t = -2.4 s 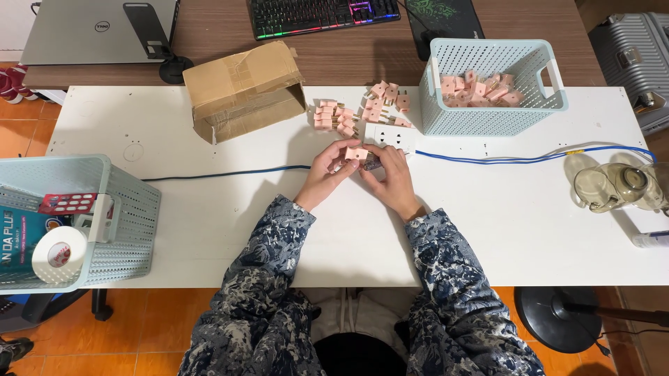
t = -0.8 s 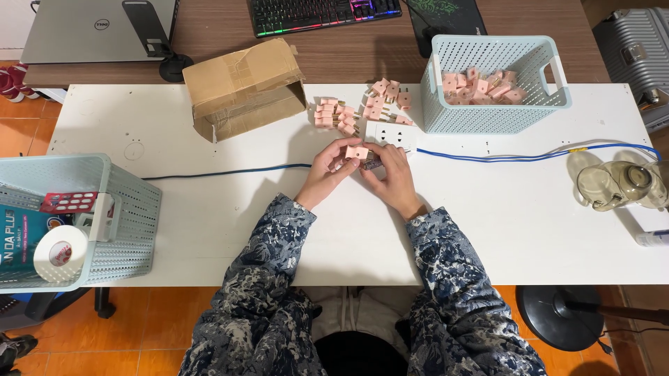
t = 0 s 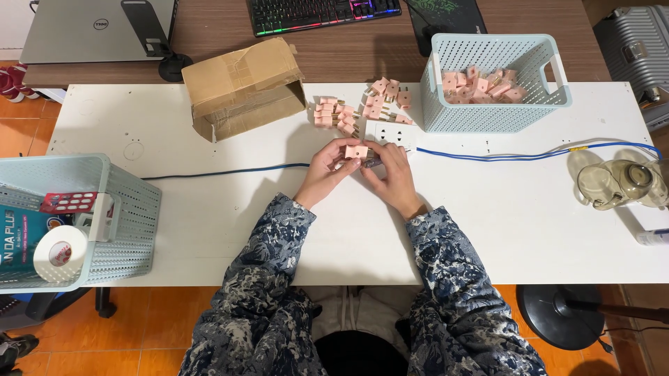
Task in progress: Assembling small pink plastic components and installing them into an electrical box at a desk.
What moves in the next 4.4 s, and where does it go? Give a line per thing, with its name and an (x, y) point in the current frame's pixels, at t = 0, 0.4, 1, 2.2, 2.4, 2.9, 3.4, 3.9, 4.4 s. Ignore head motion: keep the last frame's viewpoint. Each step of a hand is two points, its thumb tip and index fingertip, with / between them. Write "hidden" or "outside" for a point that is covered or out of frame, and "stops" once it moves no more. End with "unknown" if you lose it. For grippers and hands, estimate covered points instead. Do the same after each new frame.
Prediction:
pink two-pin plug: (356, 151) (338, 142) (350, 158) (361, 181) (362, 181) (362, 183) (362, 182) (363, 183) (362, 176)
small clear-handled screwdriver: (371, 162) (399, 142) (463, 122) (415, 134) (416, 133) (416, 133) (412, 133) (423, 134) (398, 145)
left hand: (361, 161)/(359, 140) (347, 151)/(337, 133) (352, 170)/(345, 152) (363, 190)/(362, 176) (364, 190)/(362, 176) (364, 191)/(363, 176) (363, 192)/(362, 176) (365, 192)/(362, 177) (366, 185)/(361, 171)
right hand: (359, 164)/(365, 142) (397, 144)/(400, 121) (457, 128)/(462, 114) (409, 136)/(417, 124) (409, 136)/(418, 124) (407, 137)/(416, 125) (408, 137)/(413, 126) (413, 136)/(427, 124) (387, 149)/(402, 133)

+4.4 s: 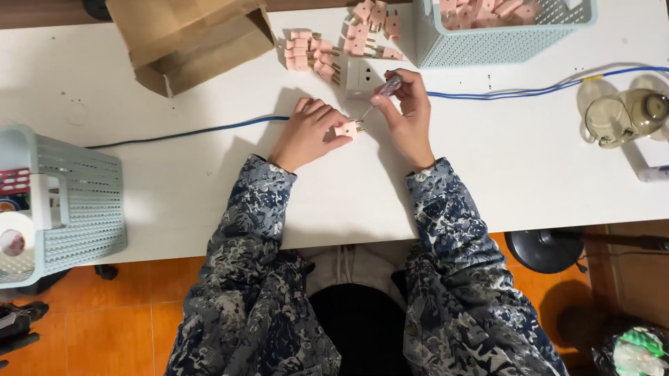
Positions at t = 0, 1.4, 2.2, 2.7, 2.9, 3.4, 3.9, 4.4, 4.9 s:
small clear-handled screwdriver: (385, 92) (355, 119) stops
left hand: (350, 139)/(344, 124) (351, 147)/(338, 136) stops
right hand: (372, 98)/(389, 76) (347, 131)/(350, 110) (350, 127)/(348, 108) stops

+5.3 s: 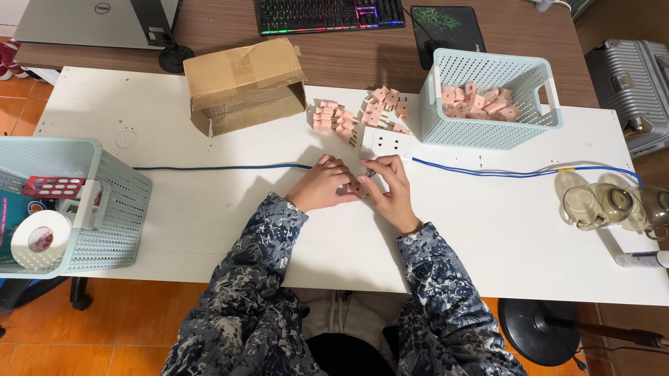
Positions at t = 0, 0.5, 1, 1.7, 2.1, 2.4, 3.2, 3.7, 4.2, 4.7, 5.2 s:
small clear-handled screwdriver: (369, 173) (369, 173) (369, 173) (368, 172) (368, 174) (368, 173) (368, 172) (368, 172) (370, 170) (367, 170) (402, 156)
right hand: (364, 176)/(364, 160) (363, 176)/(363, 159) (368, 175)/(366, 159) (367, 176)/(363, 161) (366, 175)/(363, 162) (368, 176)/(364, 160) (367, 177)/(363, 161) (365, 177)/(363, 160) (367, 176)/(364, 158) (363, 177)/(365, 154) (398, 161)/(403, 140)

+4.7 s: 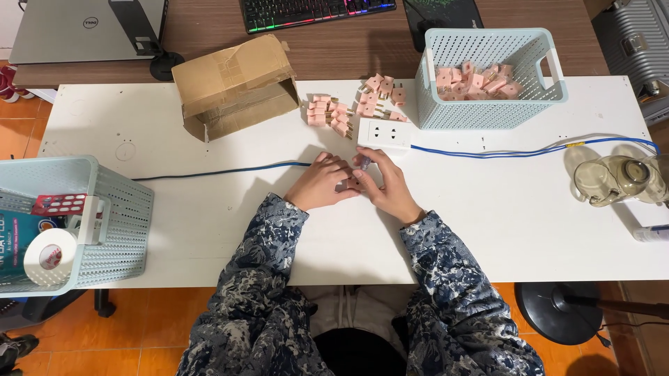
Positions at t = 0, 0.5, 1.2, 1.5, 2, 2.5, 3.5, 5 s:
pink two-pin plug: (352, 183) (357, 179) (357, 178) (357, 178) (327, 141) (316, 135) (315, 160) (312, 145)
small clear-handled screwdriver: (363, 163) (399, 146) (394, 151) (394, 153) (386, 171) (377, 190) (372, 187) (412, 152)
left hand: (359, 193)/(352, 179) (362, 181)/(356, 176) (361, 175)/(358, 173) (359, 172)/(359, 170) (322, 139)/(330, 134) (303, 130)/(317, 127) (313, 145)/(311, 159) (306, 135)/(313, 141)
right hand: (360, 171)/(359, 147) (395, 151)/(398, 130) (387, 152)/(386, 134) (385, 152)/(387, 134) (373, 168)/(369, 163) (363, 188)/(359, 187) (363, 186)/(354, 175) (398, 147)/(400, 132)

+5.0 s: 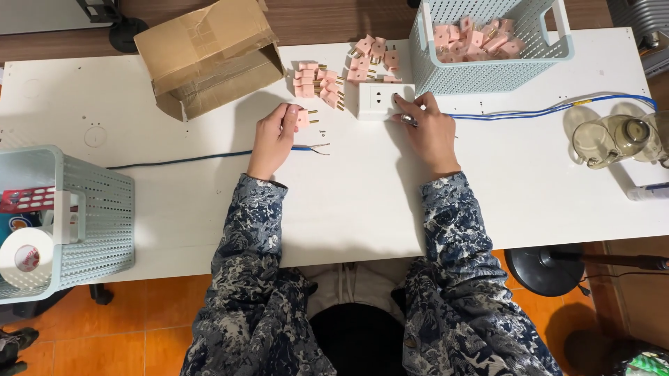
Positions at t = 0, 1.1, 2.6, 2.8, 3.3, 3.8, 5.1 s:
pink two-pin plug: (301, 118) (350, 153) (344, 168) (347, 167) (344, 165) (344, 163) (348, 157)
small clear-handled screwdriver: (408, 120) (373, 160) (388, 145) (389, 144) (388, 143) (383, 136) (372, 128)
left hand: (294, 107)/(302, 114) (346, 142)/(347, 137) (331, 140)/(335, 133) (346, 163)/(344, 149) (348, 173)/(347, 162) (348, 170)/(346, 161) (352, 163)/(349, 154)
right hand: (393, 116)/(395, 100) (352, 164)/(352, 144) (367, 150)/(368, 131) (375, 149)/(372, 129) (376, 149)/(372, 130) (378, 145)/(370, 131) (371, 128)/(374, 108)

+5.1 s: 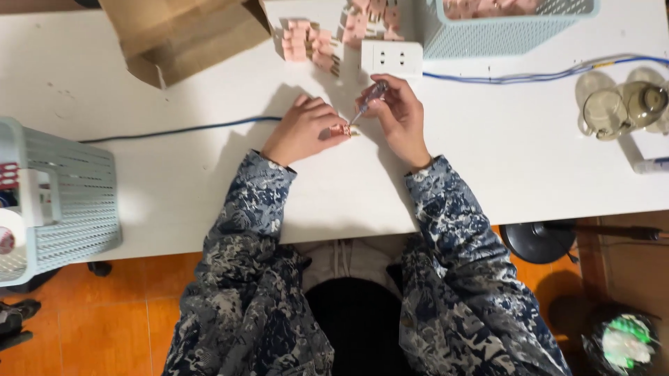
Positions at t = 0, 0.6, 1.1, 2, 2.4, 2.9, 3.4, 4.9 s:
small clear-handled screwdriver: (369, 99) (362, 106) (360, 113) (357, 121) (359, 119) (362, 120) (362, 118) (357, 123)
right hand: (368, 100)/(371, 76) (362, 109)/(362, 87) (363, 112)/(356, 86) (349, 121)/(349, 103) (349, 122)/(353, 105) (351, 120)/(356, 104) (352, 122)/(354, 101) (348, 128)/(347, 109)

